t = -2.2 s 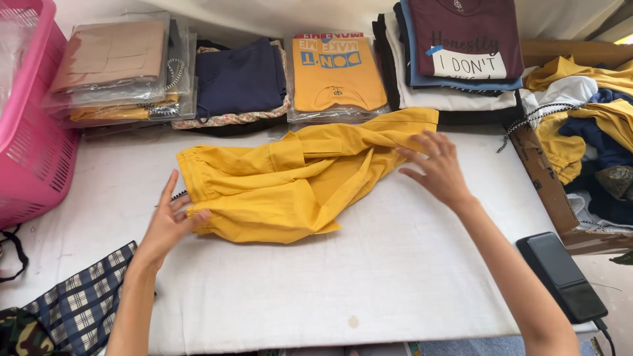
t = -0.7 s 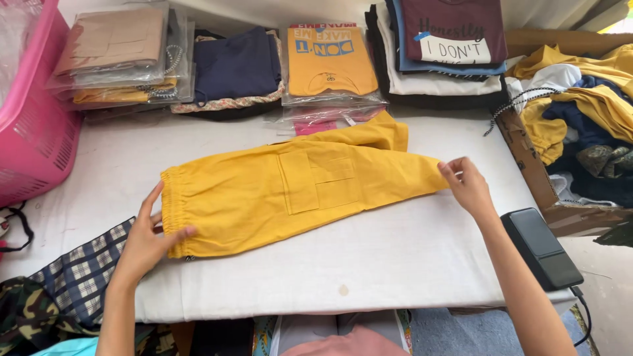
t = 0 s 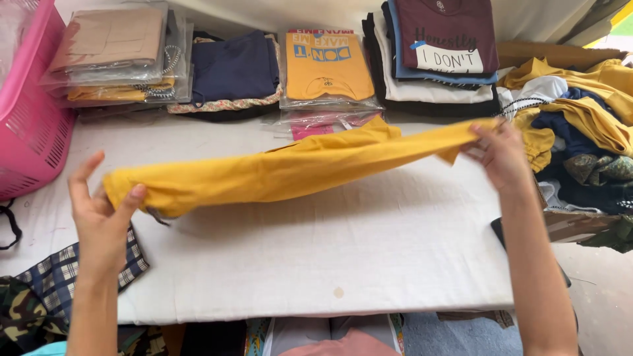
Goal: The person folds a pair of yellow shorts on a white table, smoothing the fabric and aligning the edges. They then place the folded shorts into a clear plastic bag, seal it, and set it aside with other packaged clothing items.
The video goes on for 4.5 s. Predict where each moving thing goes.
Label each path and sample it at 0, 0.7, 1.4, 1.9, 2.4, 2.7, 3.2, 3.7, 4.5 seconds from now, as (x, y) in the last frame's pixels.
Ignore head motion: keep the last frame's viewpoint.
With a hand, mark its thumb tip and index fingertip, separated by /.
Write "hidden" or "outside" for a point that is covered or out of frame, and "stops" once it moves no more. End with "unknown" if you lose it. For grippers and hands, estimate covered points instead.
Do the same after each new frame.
yellow cargo shorts: (297, 170) (261, 113) (288, 59) (292, 193) (256, 106) (258, 125) (275, 125) (281, 176) (291, 179)
left hand: (152, 195)/(111, 158) (48, 87)/(55, 63) (98, 97)/(99, 66) (152, 240)/(164, 222) (121, 101)/(104, 87) (165, 165)/(127, 167) (126, 168)/(99, 158) (173, 193)/(160, 182) (253, 185)/(250, 177)
right hand: (476, 126)/(480, 122) (526, 80)/(537, 54) (538, 87)/(533, 82) (436, 214)/(427, 204) (426, 73)/(433, 59) (352, 163)/(372, 141) (431, 139)/(428, 140) (411, 199)/(411, 186) (406, 212)/(411, 184)

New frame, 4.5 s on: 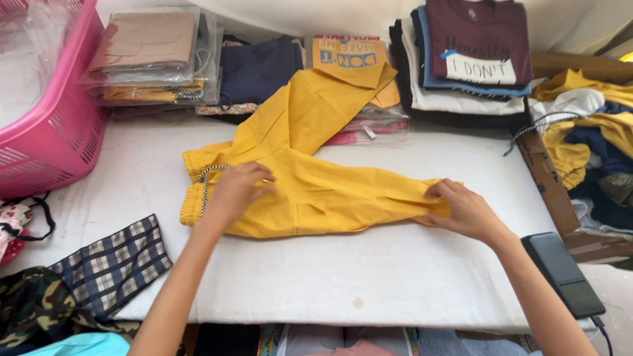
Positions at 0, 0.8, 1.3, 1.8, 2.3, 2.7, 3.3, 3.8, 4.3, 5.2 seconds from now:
yellow cargo shorts: (307, 183) (308, 167) (305, 185) (310, 196) (313, 194) (308, 195) (298, 188) (329, 199) (329, 198) (324, 203)
left hand: (269, 188)/(267, 179) (254, 153)/(252, 147) (248, 224)/(255, 217) (209, 206)/(181, 192) (171, 242)/(168, 236) (239, 198)/(224, 197) (233, 213)/(226, 207) (212, 213)/(189, 199) (208, 236)/(195, 192) (250, 214)/(238, 178)
right hand: (423, 223)/(429, 194) (458, 159)/(453, 152) (460, 209)/(451, 203) (436, 207)/(436, 186) (427, 214)/(429, 188) (364, 127)/(363, 118) (367, 94)/(366, 89) (443, 181)/(439, 175) (452, 179)/(455, 175) (418, 208)/(423, 179)

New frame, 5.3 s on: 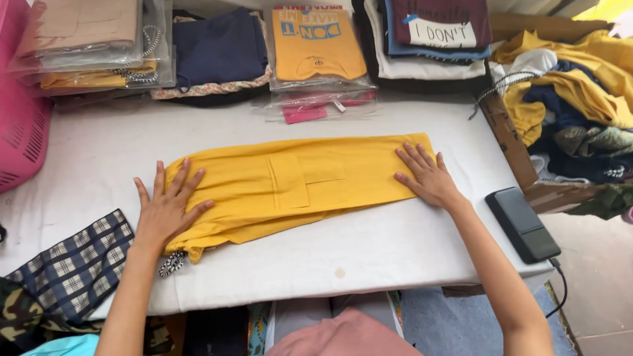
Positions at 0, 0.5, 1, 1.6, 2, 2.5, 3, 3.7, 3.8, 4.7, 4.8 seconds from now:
left hand: (211, 202)/(199, 166) (198, 254)/(195, 219) (177, 249)/(188, 225) (130, 213)/(109, 187) (99, 160)/(59, 126) (178, 201)/(133, 191) (280, 150)/(269, 129) (414, 216)/(438, 206) (401, 178)/(417, 164) (346, 201)/(331, 164) (360, 207)/(348, 170)
right hand: (398, 177)/(401, 150) (411, 204)/(407, 180) (425, 195)/(417, 179) (473, 149)/(473, 136) (486, 122)/(486, 117) (430, 158)/(437, 142) (363, 144)/(369, 127) (298, 191)/(298, 160) (297, 193)/(296, 159) (417, 162)/(435, 144) (419, 161)/(438, 145)

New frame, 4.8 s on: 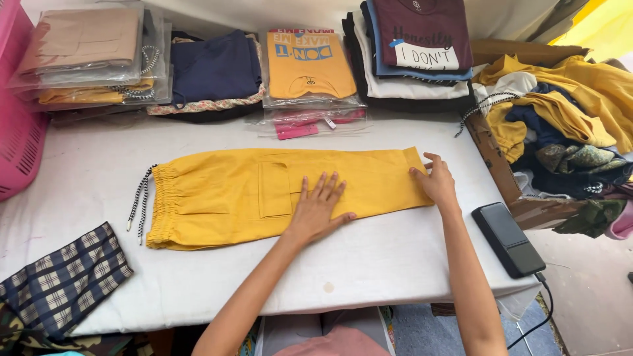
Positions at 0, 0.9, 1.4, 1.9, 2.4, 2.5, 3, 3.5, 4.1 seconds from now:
yellow cargo shorts: (289, 195) (285, 194) (281, 193) (276, 200) (276, 200) (275, 200) (280, 199) (283, 195) (266, 198)
left hand: (353, 215)/(341, 180) (363, 201)/(361, 180) (409, 224)/(404, 197) (405, 230)/(403, 201) (406, 232)/(404, 203) (406, 232)/(404, 203) (412, 233)/(406, 201) (346, 202)/(339, 192) (241, 170)/(263, 177)
right hand: (410, 171)/(428, 155) (405, 169)/(411, 153) (402, 167)/(398, 150) (397, 157)/(403, 133) (385, 159)/(386, 137) (386, 156)/(389, 134) (420, 158)/(423, 149) (401, 177)/(406, 171) (348, 166)/(354, 147)

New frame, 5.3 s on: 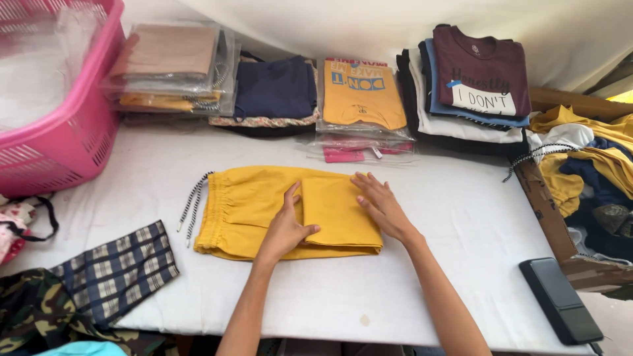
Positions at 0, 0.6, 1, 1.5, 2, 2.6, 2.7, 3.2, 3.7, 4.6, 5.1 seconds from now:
yellow cargo shorts: (292, 213) (287, 213) (287, 213) (286, 213) (332, 211) (335, 209) (335, 209) (335, 209) (333, 206) (375, 222) (370, 229)
left hand: (320, 226)/(295, 180) (334, 238)/(310, 191) (294, 204)/(275, 180) (223, 207)/(188, 204) (364, 194)/(339, 170) (347, 240)/(331, 197) (346, 239)/(331, 197) (328, 217)/(307, 183) (308, 194)/(301, 190) (378, 232)/(369, 202) (366, 236)/(349, 196)
right hand: (358, 198)/(353, 180) (341, 216)/(350, 184) (318, 218)/(318, 186) (309, 223)/(308, 197) (373, 167)/(349, 182) (352, 199)/(366, 166) (337, 198)/(346, 166) (347, 198)/(356, 173) (382, 200)/(382, 182) (401, 206)/(411, 184) (366, 219)/(378, 189)

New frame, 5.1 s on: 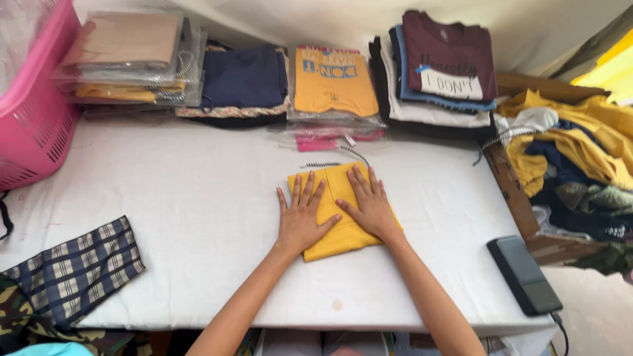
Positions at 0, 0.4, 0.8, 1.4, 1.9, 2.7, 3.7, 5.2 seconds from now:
yellow cargo shorts: (342, 211) (338, 206) (342, 204) (337, 197) stops
clear plastic bag: hidden hidden hidden hidden hidden outside outside (307, 172)
left hand: (339, 218)/(321, 179) (307, 194)/(283, 173) (310, 183)/(285, 166) (343, 200)/(325, 166) (276, 164)/(255, 132) (6, 72)/outside outside (315, 199)/(307, 181)
right hand: (339, 202)/(351, 171) (363, 176)/(375, 160) (362, 174)/(384, 160) (339, 184)/(348, 159) (335, 188)/(347, 163) (334, 191)/(346, 165) (332, 192)/(345, 167) (376, 171)/(377, 159)

